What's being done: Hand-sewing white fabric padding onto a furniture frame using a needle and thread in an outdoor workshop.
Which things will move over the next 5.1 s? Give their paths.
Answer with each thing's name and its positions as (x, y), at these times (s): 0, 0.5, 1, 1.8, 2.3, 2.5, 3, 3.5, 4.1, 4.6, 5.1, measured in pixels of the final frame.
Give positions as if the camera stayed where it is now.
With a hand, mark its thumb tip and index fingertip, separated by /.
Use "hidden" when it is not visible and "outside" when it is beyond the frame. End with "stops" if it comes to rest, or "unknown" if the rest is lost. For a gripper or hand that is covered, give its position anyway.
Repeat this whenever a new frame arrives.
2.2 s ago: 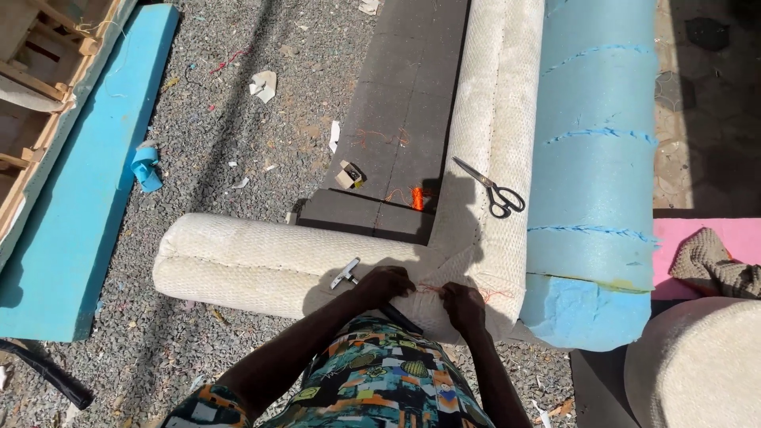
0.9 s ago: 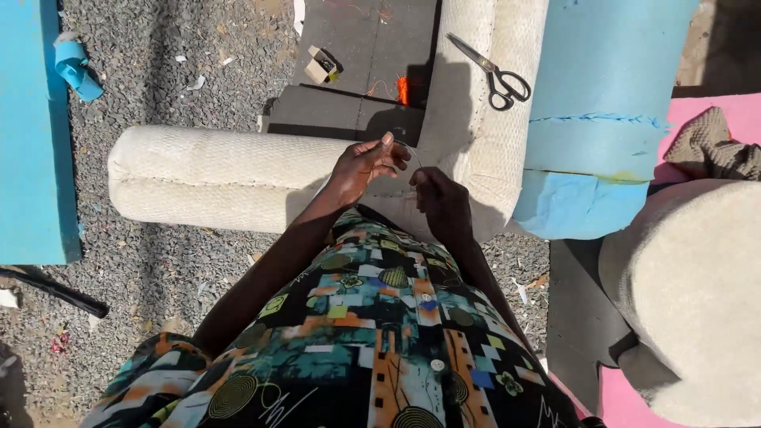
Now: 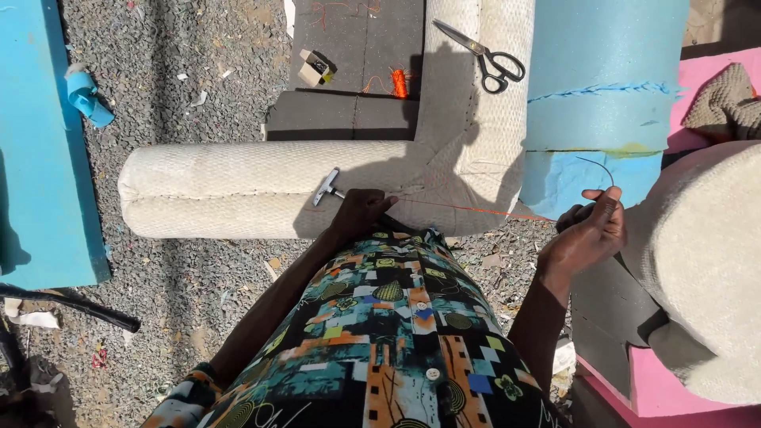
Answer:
curved sewing needle: (601, 166) (655, 224) (574, 258) (417, 191) (422, 196) (420, 198) hidden hidden hidden (415, 196) (408, 194)
length of orange thread: (482, 212) (500, 239) (497, 260) (421, 183) (427, 182) (427, 184) (429, 192) (420, 213) (407, 203) stops
left hand: (394, 200)/(368, 210) (412, 229)/(384, 237) (385, 215)/(364, 224) (362, 192)/(341, 195) (366, 200)/(342, 205) (372, 213)/(349, 215) (376, 222)/(353, 222) (376, 215)/(353, 219) (381, 221)/(360, 225) (382, 237)/(369, 241) (386, 264)/(382, 254)
right hand: (617, 192)/(582, 201) (650, 250)/(630, 244) (582, 258)/(574, 251) (417, 195)/(416, 192) (426, 199)/(419, 194) (421, 199)/(418, 196) (429, 196)/(424, 210) (424, 201)/(429, 214) (403, 194)/(403, 208) (420, 195)/(429, 201) (413, 196)/(427, 201)

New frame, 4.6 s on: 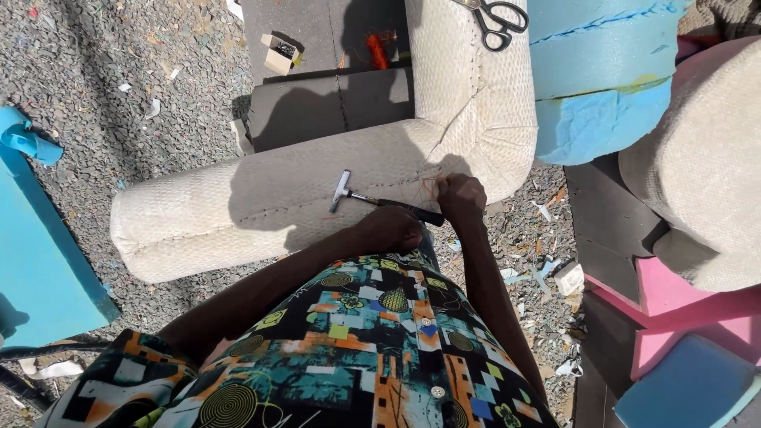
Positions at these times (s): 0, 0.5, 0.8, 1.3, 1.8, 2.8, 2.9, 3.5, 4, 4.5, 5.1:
curved sewing needle: (436, 180) (429, 179) (437, 179) (428, 179) (463, 177) (605, 167) (738, 211) (514, 190) (440, 186) (442, 193) (439, 194)
length of orange thread: (429, 184) (428, 184) (433, 182) (439, 175) (435, 186) (496, 219) (536, 231) (465, 182) (429, 183) (434, 188) (439, 186)
left hand: (421, 235)/(407, 241) (430, 261)/(423, 251) (413, 205)/(413, 201) (410, 191)/(410, 186) (409, 190)/(400, 194) (444, 210)/(431, 223) (427, 203)/(395, 206) (417, 207)/(393, 213) (417, 234)/(399, 241) (411, 232)/(403, 236) (407, 236)/(395, 242)
right hand: (441, 178)/(451, 182) (435, 180)/(451, 183) (442, 182)/(450, 188) (434, 181)/(440, 185) (446, 193)/(457, 187) (617, 196)/(592, 187) (730, 256)/(697, 247) (531, 211)/(514, 199) (447, 189)/(441, 186) (450, 194)/(442, 190) (448, 197)/(442, 191)

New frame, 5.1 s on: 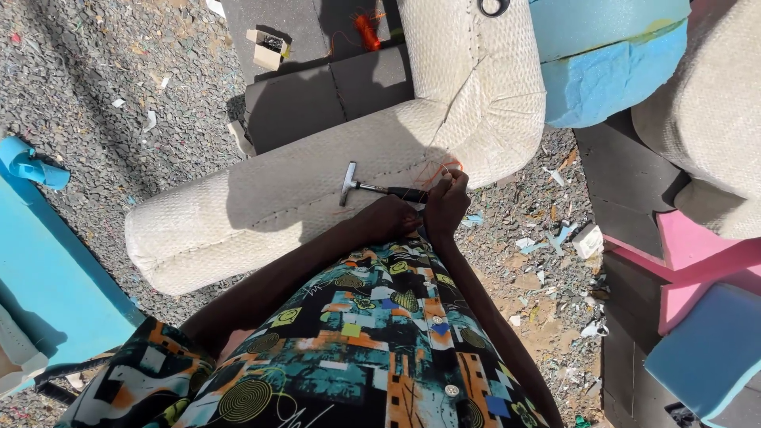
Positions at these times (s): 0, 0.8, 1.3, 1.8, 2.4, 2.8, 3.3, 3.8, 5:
curved sewing needle: (446, 174) (421, 180) (418, 179) (411, 173) hidden hidden hidden hidden (421, 159)
length of orange thread: (445, 165) (447, 168) (444, 167) (434, 169) (433, 172) (431, 169) (434, 170) (428, 168) (422, 158)
left hand: (418, 221)/(407, 229) (415, 205)/(397, 216) (413, 197)/(398, 214) (404, 153)/(396, 166) (410, 142)/(394, 158) (410, 139)/(399, 157) (412, 141)/(401, 157) (407, 143)/(399, 158) (425, 152)/(417, 146)
right hand: (456, 176)/(449, 170) (437, 177)/(426, 179) (435, 173)/(422, 174) (435, 176)/(420, 177) (433, 182)/(424, 189) (429, 175)/(418, 180) (433, 186)/(421, 188) (432, 176)/(419, 184) (424, 163)/(445, 177)

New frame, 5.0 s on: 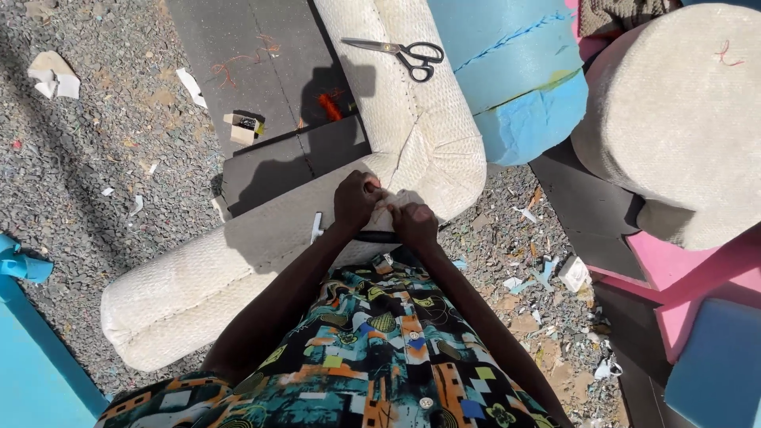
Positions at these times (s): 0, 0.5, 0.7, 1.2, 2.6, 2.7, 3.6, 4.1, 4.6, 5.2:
curved sewing needle: (386, 202) (442, 194) (465, 179) hidden (508, 180) (510, 184) outside outside outside outside
length of orange thread: (385, 200) (402, 212) (411, 214) (423, 216) (477, 191) (471, 195) outside outside outside outside
left hand: (385, 193)/(378, 188) (389, 184)/(379, 192) (395, 177)/(386, 189) (386, 192)/(386, 195) (511, 170)/(496, 176) (518, 174)/(502, 178) (526, 177)/(527, 180) (416, 180)/(408, 180) (401, 182)/(401, 178) (397, 191)/(386, 186)
right hand: (389, 205)/(410, 216) (436, 193)/(442, 196) (462, 180)/(462, 183) (575, 150)/(568, 157) (519, 167)/(502, 178) (518, 169)/(506, 173) outside outside outside outside

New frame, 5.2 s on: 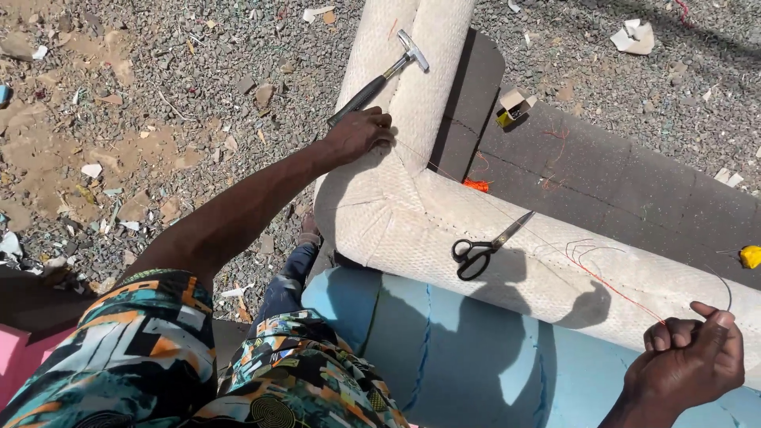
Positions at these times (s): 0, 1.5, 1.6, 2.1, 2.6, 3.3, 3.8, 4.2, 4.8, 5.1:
curved sewing needle: (728, 291) (430, 116) (400, 108) (388, 126) (386, 110) (385, 109) (386, 108) (384, 113) hidden hidden
length of orange thread: (594, 273) (461, 138) (397, 129) (408, 112) (399, 129) (404, 134) (413, 123) stops
left hand: (382, 146)/(395, 140) (391, 136)/(386, 130) (391, 135)/(383, 125) (385, 133)/(380, 125) (391, 135)/(383, 126) (389, 136)/(383, 124) (387, 137)/(381, 124) (380, 137)/(375, 124) (383, 138)/(372, 128) (382, 138)/(373, 131)
right hand: (726, 314)/(691, 314) (446, 129)/(440, 121) (414, 119)/(410, 110) (399, 126)/(396, 123) (390, 95)/(397, 105) (390, 95)/(394, 105) (390, 100)/(392, 105) (387, 109)/(394, 100) (389, 117)/(390, 110) (389, 130)/(386, 123)

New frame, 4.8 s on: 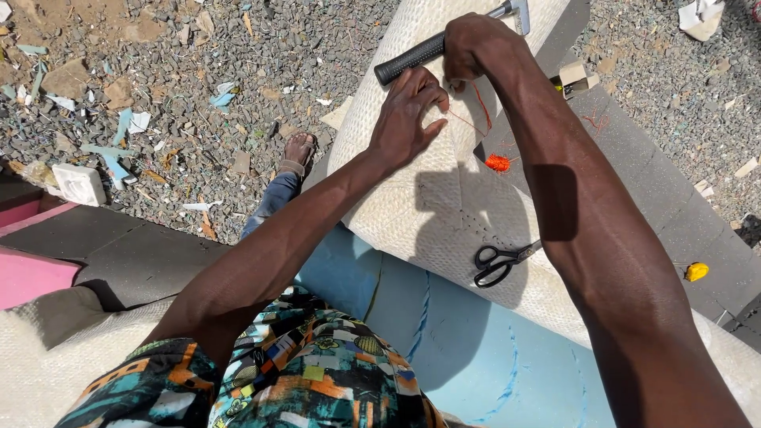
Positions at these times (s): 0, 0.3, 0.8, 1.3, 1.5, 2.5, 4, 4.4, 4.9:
curved sewing needle: hidden hidden hidden hidden hidden (440, 225) hidden (525, 137) (466, 96)
length of orange thread: (483, 111) (481, 112) (470, 121) (459, 134) (472, 136) (464, 150) (675, 370) (469, 150) (463, 136)
left hand: (446, 121)/(439, 107) (445, 121)/(439, 112) (449, 123)/(446, 116) (466, 144)/(457, 126) (474, 136)/(458, 136) (448, 220)/(436, 231) (476, 174)/(458, 180) (498, 185)/(485, 195) (493, 179)/(484, 193)
right hand: (459, 93)/(462, 82) (455, 111)/(451, 96) (459, 72)/(478, 91) (460, 84)/(461, 86) (473, 88)/(479, 77) (441, 228)/(441, 224) outside (562, 144)/(547, 137) (482, 77)/(471, 87)

